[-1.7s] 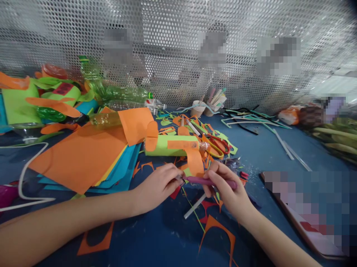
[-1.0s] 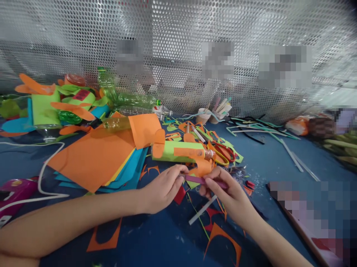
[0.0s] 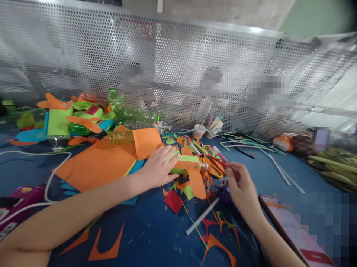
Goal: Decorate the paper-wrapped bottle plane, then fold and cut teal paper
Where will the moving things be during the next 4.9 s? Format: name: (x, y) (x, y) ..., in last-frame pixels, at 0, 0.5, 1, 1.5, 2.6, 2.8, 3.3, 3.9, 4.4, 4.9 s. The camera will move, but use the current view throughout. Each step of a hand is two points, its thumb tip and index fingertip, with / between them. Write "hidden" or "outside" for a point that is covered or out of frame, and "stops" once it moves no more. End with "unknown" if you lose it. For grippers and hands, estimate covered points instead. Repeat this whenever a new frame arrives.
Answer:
purple marker: (221, 157) (209, 163) (203, 164) stops
green and orange paper-wrapped bottle plane: (183, 164) (179, 152) (127, 117) hidden (104, 136) stops
yellow-green plastic bottle: (122, 137) (122, 137) (122, 137) (122, 137) (148, 114) (154, 109) (186, 151) (181, 152) stops
teal paper sheet: (133, 182) (133, 182) (133, 182) (133, 182) (133, 182) (133, 182) (133, 182) (133, 182) (133, 182) (123, 193)
left hand: (179, 175)/(180, 155) (170, 161)/(173, 144) (128, 127)/(120, 117) unknown
right hand: (229, 169)/(227, 166) (211, 176)/(205, 169) (203, 183)/(200, 178) (202, 185)/(198, 180) (201, 187)/(196, 184) (201, 186)/(197, 177) (201, 186)/(200, 166) (198, 189)/(195, 172) (174, 207)/(164, 204) (127, 189)/(126, 191)

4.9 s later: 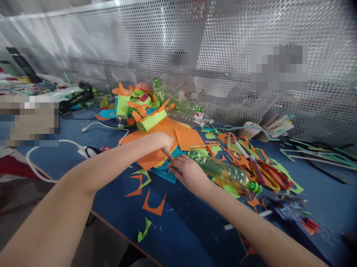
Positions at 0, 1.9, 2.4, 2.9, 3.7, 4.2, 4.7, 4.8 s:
yellow-green plastic bottle: (223, 172) (227, 143) (224, 141) (222, 137) stops
teal paper sheet: (166, 171) hidden hidden (212, 215) (216, 179) (219, 179) (222, 185) (222, 185)
white hot glue stick: (248, 220) (248, 220) (248, 220) (248, 220) (255, 230) (258, 236) outside outside
left hand: (171, 164)/(172, 139) (203, 145)/(213, 132) (210, 145)/(214, 131) (205, 164)/(207, 159) (214, 228)/(208, 198) (187, 212)/(197, 208) (189, 215)/(202, 214) (190, 219)/(202, 214)

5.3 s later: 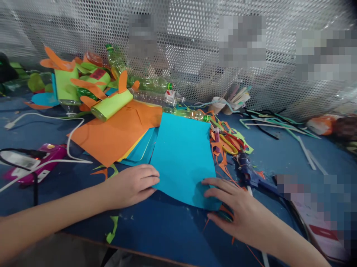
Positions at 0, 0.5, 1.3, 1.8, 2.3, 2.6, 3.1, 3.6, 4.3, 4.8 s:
teal paper sheet: (184, 158) (184, 153) (183, 148) stops
left hand: (155, 188)/(162, 184) (155, 176)/(159, 177) (155, 167)/(155, 164) (155, 165)/(156, 156) (155, 165)/(158, 162) (156, 166)/(160, 164) (151, 168)/(164, 168) (150, 175)/(170, 176) (171, 201)/(179, 181) (169, 198)/(179, 179)
right hand: (211, 207)/(206, 199) (219, 193)/(218, 194) (213, 173)/(218, 176) (210, 169)/(216, 173) (208, 169)/(216, 174) (207, 168)/(217, 174) (208, 168)/(216, 174) (208, 167)/(217, 174) (214, 174)/(219, 179) (213, 174)/(218, 180)

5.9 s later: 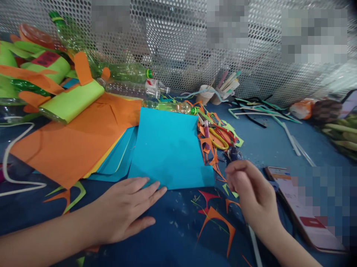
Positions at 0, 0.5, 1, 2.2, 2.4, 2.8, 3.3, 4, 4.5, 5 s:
right hand: (235, 171)/(229, 178) (184, 215)/(175, 199) (182, 216)/(172, 196) (180, 217)/(170, 193) (180, 217)/(169, 192) (180, 216)/(169, 192) (180, 216)/(170, 192) (180, 216)/(169, 193) (182, 216)/(170, 191) (183, 217)/(170, 193)

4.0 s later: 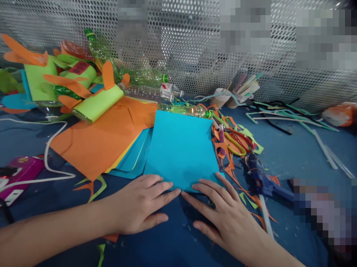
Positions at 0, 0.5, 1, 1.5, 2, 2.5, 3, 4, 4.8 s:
left hand: (166, 218)/(180, 192) (167, 219)/(180, 192) (167, 218)/(178, 192) (167, 222)/(174, 194) (166, 219)/(178, 190) (166, 220)/(180, 192) (169, 223)/(181, 192) (167, 224)/(159, 189) (160, 193)/(155, 183)
right hand: (193, 219)/(183, 194) (195, 220)/(183, 193) (196, 221)/(183, 195) (196, 219)/(183, 194) (196, 217)/(183, 193) (197, 215)/(183, 193) (198, 212)/(185, 192) (225, 205)/(218, 200) (223, 196)/(217, 182)

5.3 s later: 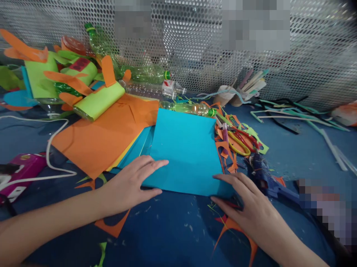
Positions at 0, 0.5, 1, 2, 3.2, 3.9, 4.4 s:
teal paper sheet: (185, 152) (185, 159) (185, 154) stops
left hand: (160, 189)/(168, 162) (158, 203)/(164, 197) (160, 193)/(153, 199) (158, 191)/(173, 197) (175, 208)/(190, 196) (187, 227)/(202, 199) (204, 232)/(216, 202)
right hand: (215, 194)/(215, 175) (222, 207)/(214, 203) (216, 195)/(215, 197) (213, 189)/(219, 183) (219, 189)/(220, 178) (220, 189)/(218, 178) (223, 190)/(217, 178)

